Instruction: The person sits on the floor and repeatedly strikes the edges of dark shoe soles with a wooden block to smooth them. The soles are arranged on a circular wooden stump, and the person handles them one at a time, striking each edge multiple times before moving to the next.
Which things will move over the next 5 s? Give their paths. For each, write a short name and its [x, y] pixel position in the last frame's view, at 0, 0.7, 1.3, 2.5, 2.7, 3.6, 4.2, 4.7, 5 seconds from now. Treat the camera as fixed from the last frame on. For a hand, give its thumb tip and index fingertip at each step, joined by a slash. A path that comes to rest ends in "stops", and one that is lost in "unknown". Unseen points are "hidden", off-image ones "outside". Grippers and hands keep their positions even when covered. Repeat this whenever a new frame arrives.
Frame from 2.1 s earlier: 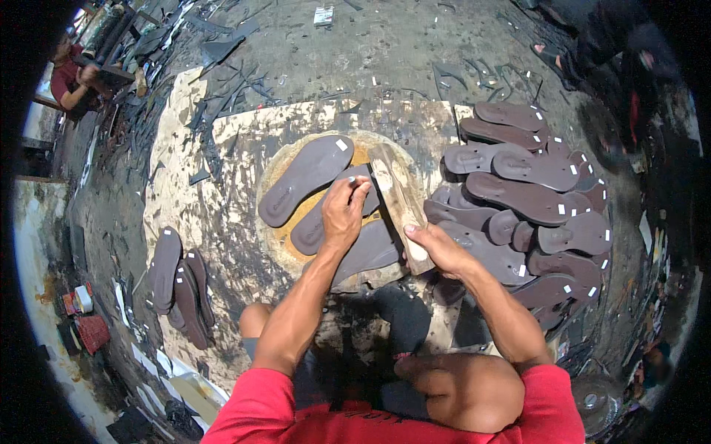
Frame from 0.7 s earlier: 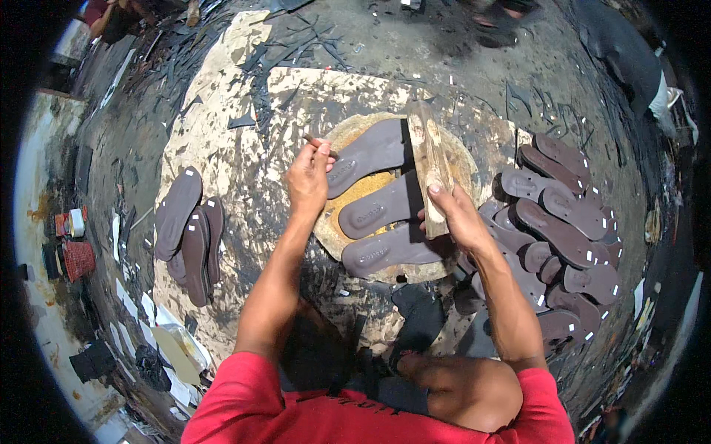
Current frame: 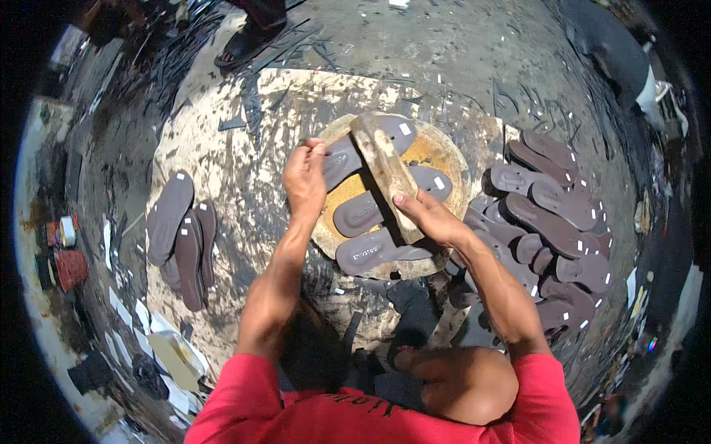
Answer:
wooden striking block: [386, 178] [565, 206] [405, 182] [411, 220] [435, 216] [415, 230] [504, 217] [469, 213] [477, 213]
small metal hole punch: [315, 143] [335, 157] [341, 181] [355, 190] [355, 190] [327, 219] [353, 205] [367, 210] [351, 203]
left hand: [319, 146]/[321, 146] [342, 169]/[340, 163] [348, 173]/[351, 172] [366, 201]/[365, 197] [367, 203]/[365, 200] [336, 219]/[337, 218] [363, 218]/[360, 214] [372, 223]/[367, 216] [362, 216]/[360, 212]
right hand: [397, 192]/[395, 195] [467, 198]/[449, 133] [418, 201]/[406, 209] [419, 246]/[407, 248] [448, 243]/[428, 241] [421, 258]/[412, 259] [511, 252]/[481, 229] [477, 254]/[460, 238] [482, 249]/[463, 237]

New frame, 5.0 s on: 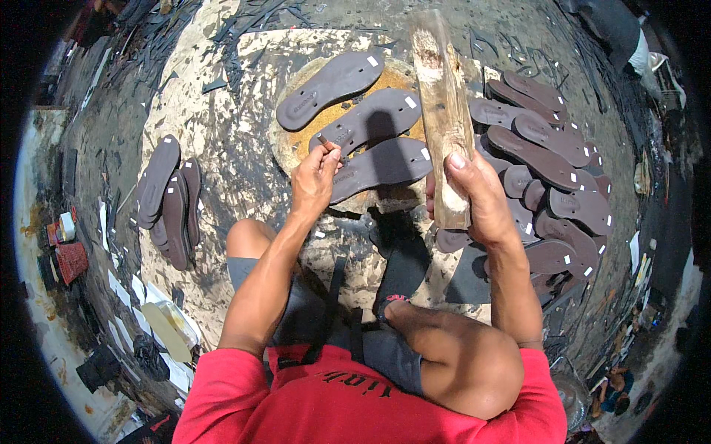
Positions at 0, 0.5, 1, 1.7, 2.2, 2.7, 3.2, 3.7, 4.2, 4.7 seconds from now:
wooden striking block: [443, 120] [380, 177] [398, 195] [397, 199] [461, 151] [426, 141] [456, 127] [453, 146] [444, 143] [445, 145]
small metal hole punch: [325, 142] [330, 151] [335, 161] [328, 161] [426, 214] [424, 200] [422, 188] [427, 191] [410, 189] [404, 189]
dark brown sandal sole: [329, 89] [329, 89] [329, 89] [329, 89] [329, 89] [345, 83] hidden hidden hidden hidden
dark brown sandal sole: [367, 121] [367, 121] [367, 121] [367, 121] [367, 121] [359, 78] hidden hidden hidden hidden
dark brown sandal sole: [378, 168] [378, 168] [378, 168] [378, 168] [390, 169] [356, 70] hidden hidden hidden hidden
dark brown sandal sole: hidden hidden hidden hidden hidden hidden hidden [154, 190] [251, 101] [339, 91]
dark brown sandal sole: hidden hidden hidden hidden hidden hidden hidden [143, 192] [243, 89] [390, 121]
dark brown sandal sole: [158, 180] [158, 180] [158, 180] [158, 180] [158, 180] [158, 180] [158, 180] [143, 195] [247, 91] [379, 127]
left hand: [336, 153]/[336, 152] [348, 163]/[345, 152] [345, 170]/[344, 169] [334, 160]/[335, 158] [356, 195]/[361, 155] [313, 118]/[316, 74] [378, 79]/[375, 31] [165, 217]/[140, 204] [250, 145]/[227, 106] [345, 163]/[345, 129]
right hand: [452, 153]/[434, 151] [392, 206]/[386, 201] [405, 222]/[396, 229] [411, 218]/[403, 213] [441, 191]/[446, 176] [409, 170]/[418, 154] [445, 167]/[436, 173] [453, 167]/[447, 176] [435, 169]/[426, 173] [429, 172]/[424, 170]

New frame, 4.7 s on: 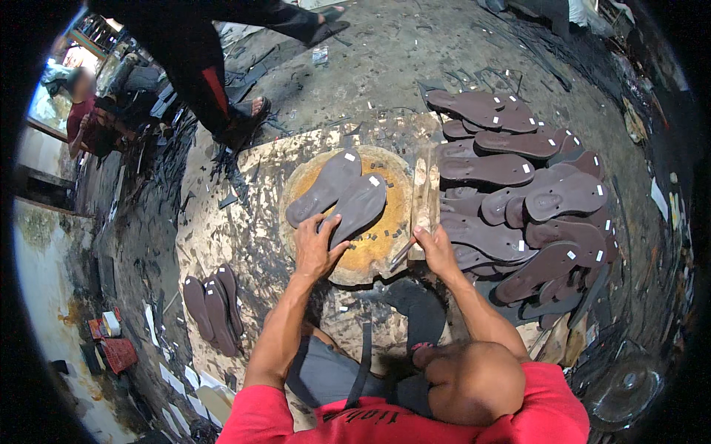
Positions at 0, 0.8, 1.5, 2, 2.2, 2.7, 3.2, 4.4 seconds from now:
wooden striking block: [424, 202] [411, 212] [421, 231] [427, 234] [521, 172] [420, 247] [424, 204] [399, 215]
small metal hole punch: [402, 252] [401, 276] [365, 232] [373, 216] [381, 219] [365, 202] [350, 186] [321, 155]
dark brown sandal sole: [358, 210] [382, 244] [365, 257] stops
left hand: [347, 245]/[337, 218] [372, 253]/[359, 224] [370, 227]/[374, 224] [385, 220]/[384, 222] [392, 225]/[387, 225] [347, 202]/[355, 203] [361, 191]/[360, 191] [329, 153]/[334, 159]
right hand: [418, 230]/[415, 230] [407, 253]/[421, 240] [420, 256]/[428, 248] [430, 243]/[423, 247] [500, 208]/[486, 186] [429, 259]/[423, 269] [437, 224]/[426, 233] [410, 234]/[404, 245]

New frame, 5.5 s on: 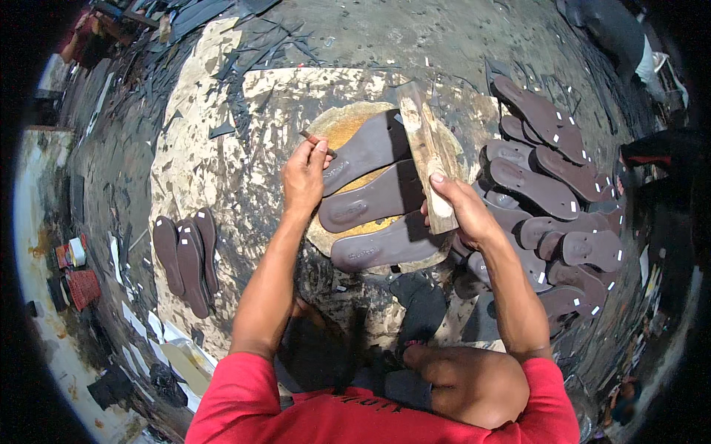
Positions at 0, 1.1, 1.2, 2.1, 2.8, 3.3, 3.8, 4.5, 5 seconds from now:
wooden striking block: [427, 159] [414, 166] [479, 139] [463, 174] [412, 228] [380, 228] [431, 218] [423, 249] [457, 252]
small metal hole punch: [314, 141] [324, 157] [328, 156] [338, 179] [337, 195] [341, 209] [349, 210] [374, 219] [366, 229]
left hand: [320, 142]/[322, 143] [336, 165]/[335, 166] [339, 167]/[338, 166] [348, 186]/[348, 186] [351, 203]/[352, 201] [360, 217]/[359, 208] [361, 221]/[362, 219] [376, 229]/[371, 220] [373, 241]/[371, 236]
right hand: [434, 176]/[426, 197] [431, 192]/[419, 188] [496, 179]/[458, 159] [486, 210]/[455, 215] [422, 246]/[413, 262] [398, 268]/[411, 254] [437, 253]/[430, 244] [425, 280]/[414, 278] [470, 284]/[448, 284]

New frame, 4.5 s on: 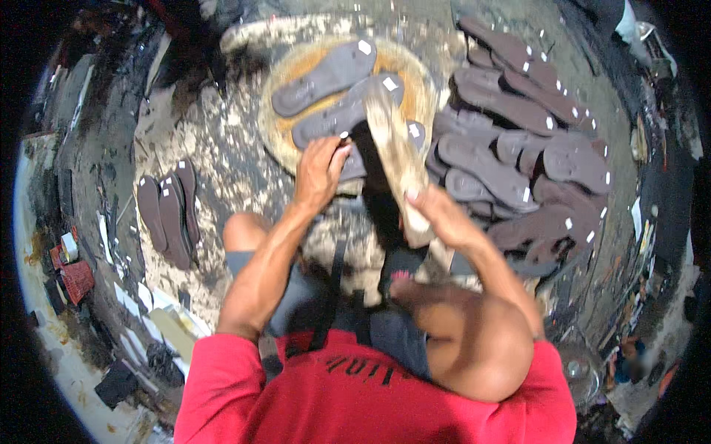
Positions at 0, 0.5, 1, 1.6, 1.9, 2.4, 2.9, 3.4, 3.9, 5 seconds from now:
wooden striking block: [397, 164] [425, 145] [391, 171] [443, 130] [421, 111] [445, 109] [436, 109] [430, 122] [432, 128] [422, 159]
small metal hole punch: [344, 138] [337, 147] [352, 158] [410, 198] [413, 185] [416, 169] [416, 170] [402, 172] [400, 183] [366, 118]
dark brown sandal sole: [323, 78] [323, 78] [323, 78] [323, 78] [350, 70] hidden hidden hidden hidden hidden
dark brown sandal sole: [342, 113] [342, 113] [342, 113] [342, 113] [349, 58] hidden hidden hidden hidden hidden
dark brown sandal sole: [361, 158] [361, 158] [361, 158] [382, 145] [329, 54] hidden hidden hidden hidden hidden
dark brown sandal sole: hidden hidden hidden hidden hidden hidden [155, 219] [296, 80] [311, 72] [311, 72]
dark brown sandal sole: hidden hidden hidden hidden hidden hidden [152, 217] [294, 75] [357, 96] [333, 77]
dark brown sandal sole: [152, 214] [152, 214] [152, 214] [152, 214] [152, 214] [152, 214] [153, 214] [291, 75] [355, 112] [350, 153]
left hand: [347, 147]/[342, 139] [344, 158]/[343, 155] [351, 170]/[351, 158] [359, 181]/[359, 147] [306, 110]/[303, 61] [407, 84]/[398, 18] [199, 227]/[168, 221] [277, 129]/[267, 85] [339, 153]/[334, 117] [381, 128]/[376, 128]
right hand: [401, 195]/[392, 199] [443, 176]/[422, 185] [405, 202]/[401, 206] [424, 175]/[428, 161] [405, 155]/[413, 138] [433, 150]/[429, 152] [430, 148]/[429, 149] [415, 153]/[416, 149] [420, 159]/[420, 149] [426, 178]/[417, 181]

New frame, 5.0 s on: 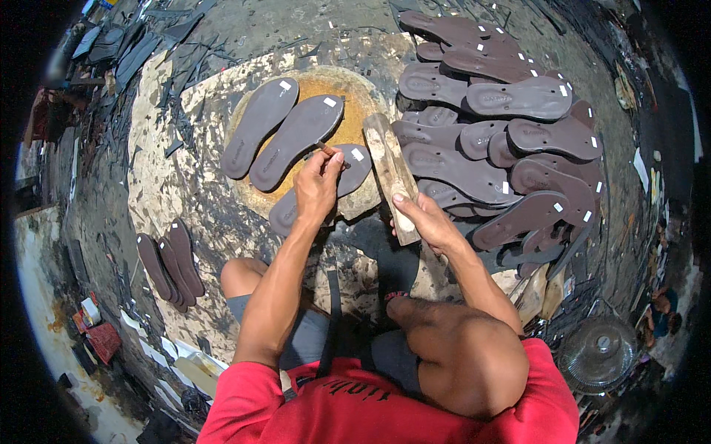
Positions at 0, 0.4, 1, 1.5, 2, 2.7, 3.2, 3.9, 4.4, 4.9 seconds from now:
wooden striking block: [390, 178] [543, 243] [391, 174] [517, 63] [362, 137] outside [319, 108] [249, 140] [276, 102] [298, 109]
small metal hole punch: [325, 150] [346, 156] [295, 103] [314, 107] [249, 100] [270, 95] [213, 134] [227, 147] [223, 128] [236, 131]
left hand: [341, 156]/[338, 157] [351, 167]/[347, 163] [307, 102]/[309, 107] [322, 118]/[319, 117] [254, 95]/[265, 98] [281, 101]/[279, 99] [217, 123]/[226, 121] [241, 137]/[237, 136] [232, 133]/[230, 132] [241, 129]/[247, 128]
right hand: [396, 196]/[391, 199] [409, 205]/[411, 150] [406, 195]/[397, 202] [497, 90]/[426, 42] [369, 151]/[367, 155] outside [330, 117]/[335, 140] [262, 154]/[282, 144] [285, 113]/[293, 135] [312, 120]/[313, 141]

